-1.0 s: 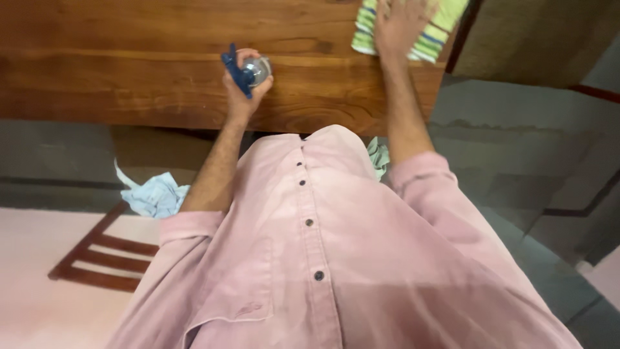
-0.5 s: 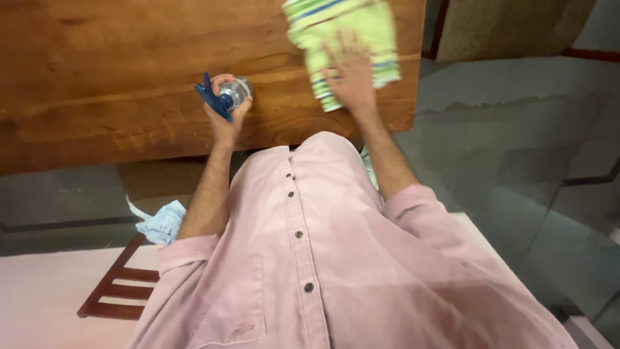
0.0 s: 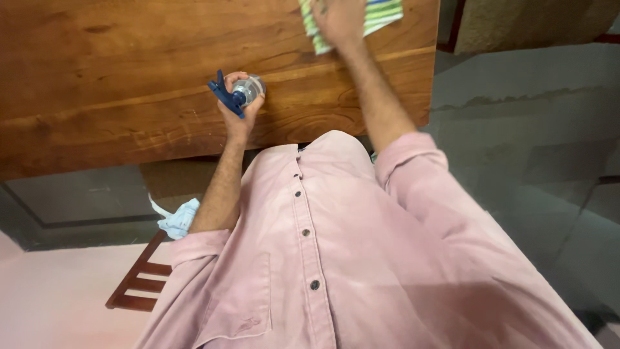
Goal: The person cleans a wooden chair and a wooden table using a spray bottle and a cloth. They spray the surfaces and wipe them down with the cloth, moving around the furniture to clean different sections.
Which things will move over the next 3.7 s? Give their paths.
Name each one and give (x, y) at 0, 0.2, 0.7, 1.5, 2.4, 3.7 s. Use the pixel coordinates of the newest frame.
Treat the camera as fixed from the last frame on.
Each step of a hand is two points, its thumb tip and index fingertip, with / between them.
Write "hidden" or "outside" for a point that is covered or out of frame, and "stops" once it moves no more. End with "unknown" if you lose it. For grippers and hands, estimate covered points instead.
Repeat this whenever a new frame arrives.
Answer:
clear spray bottle with blue trigger: (241, 94) (241, 92) (239, 94) (240, 94) (240, 95) (350, 121)
green striped cloth: (349, 10) (327, 49) (396, 42) (382, 44) (368, 8) outside
left hand: (261, 96)/(245, 81) (260, 96)/(246, 79) (257, 95)/(244, 80) (255, 96)/(243, 81) (251, 94)/(238, 81) (370, 116)/(349, 109)
right hand: (312, 5)/(320, 9) (306, 75)/(300, 47) (364, 30)/(386, 8) (349, 28)/(372, 8) (333, 11)/outside (397, 30)/outside

